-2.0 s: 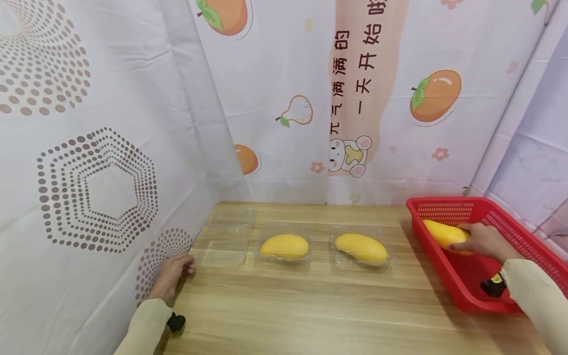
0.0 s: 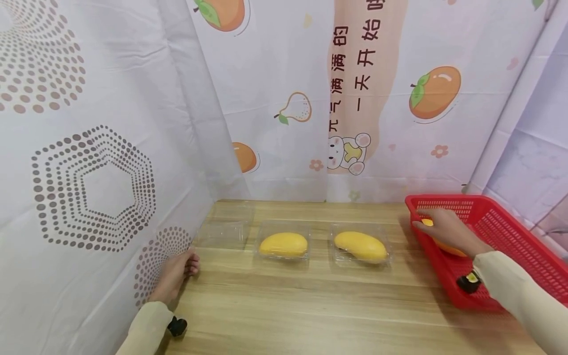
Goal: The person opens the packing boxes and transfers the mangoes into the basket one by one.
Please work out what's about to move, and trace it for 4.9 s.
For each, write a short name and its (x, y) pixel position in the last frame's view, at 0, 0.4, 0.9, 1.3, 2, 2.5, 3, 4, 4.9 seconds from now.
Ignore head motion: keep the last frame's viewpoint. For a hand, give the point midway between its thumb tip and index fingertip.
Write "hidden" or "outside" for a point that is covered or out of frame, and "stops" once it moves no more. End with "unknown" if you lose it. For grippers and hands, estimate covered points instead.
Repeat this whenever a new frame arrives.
left hand: (192, 255) (208, 258) (232, 259) (242, 259) (248, 258) (251, 258) stops
right hand: (414, 221) (388, 222) (347, 235) (323, 240) (284, 249) (264, 253) (255, 257) stops

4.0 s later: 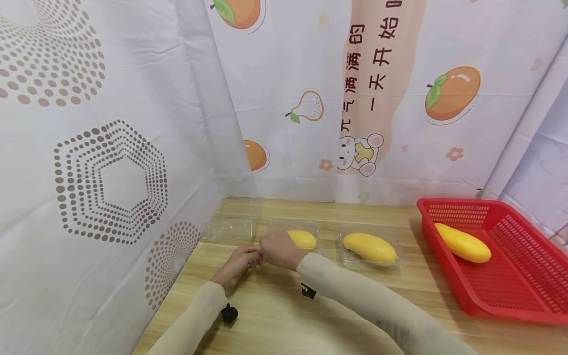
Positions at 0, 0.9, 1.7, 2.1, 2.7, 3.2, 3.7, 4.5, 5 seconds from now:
right hand: (264, 255) (264, 255) (263, 255) (263, 254) (266, 253) (265, 253) (279, 250) (296, 250) (299, 251)

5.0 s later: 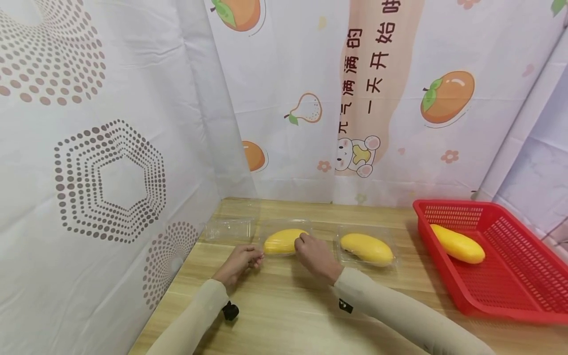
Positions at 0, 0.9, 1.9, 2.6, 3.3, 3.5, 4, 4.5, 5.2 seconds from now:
right hand: (297, 251) (297, 241) (303, 221) (309, 205) (312, 205) (313, 208) (315, 215) (317, 220) (316, 223)

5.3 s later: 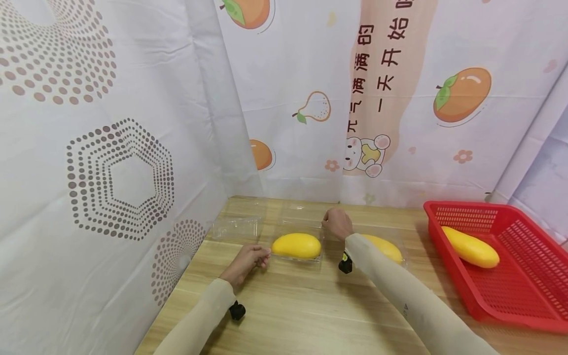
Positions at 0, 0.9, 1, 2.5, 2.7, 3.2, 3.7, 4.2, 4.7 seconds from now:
right hand: (323, 224) (324, 223) (324, 223) (304, 248) stops

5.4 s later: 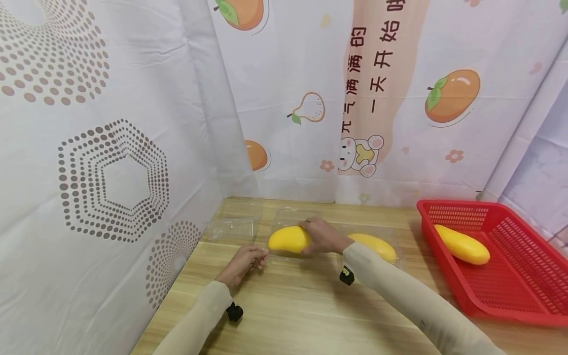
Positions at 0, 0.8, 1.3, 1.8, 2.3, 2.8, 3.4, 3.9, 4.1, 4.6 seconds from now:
yellow mango: (291, 240) (294, 236) (297, 234) (301, 232) (303, 230) (306, 229) (312, 225) (314, 225) (317, 224) (324, 221)
right hand: (298, 242) (302, 239) (306, 237) (309, 235) (312, 233) (315, 231) (321, 229) (324, 227) (326, 227) (332, 224)

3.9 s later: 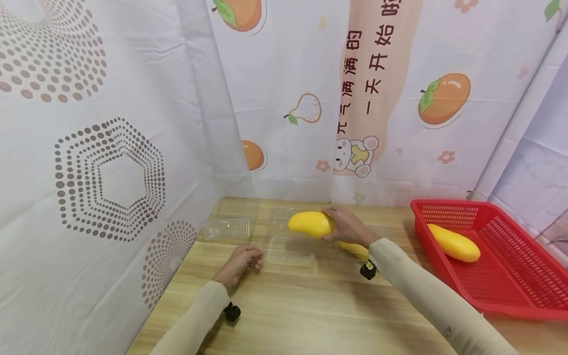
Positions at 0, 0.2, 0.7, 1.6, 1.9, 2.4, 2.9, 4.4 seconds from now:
yellow mango: (311, 224) (313, 224) (320, 220) (338, 215) (346, 214) (358, 209) (374, 206) (413, 199)
right hand: (320, 226) (322, 226) (328, 223) (345, 222) (354, 220) (368, 215) (384, 213) (421, 207)

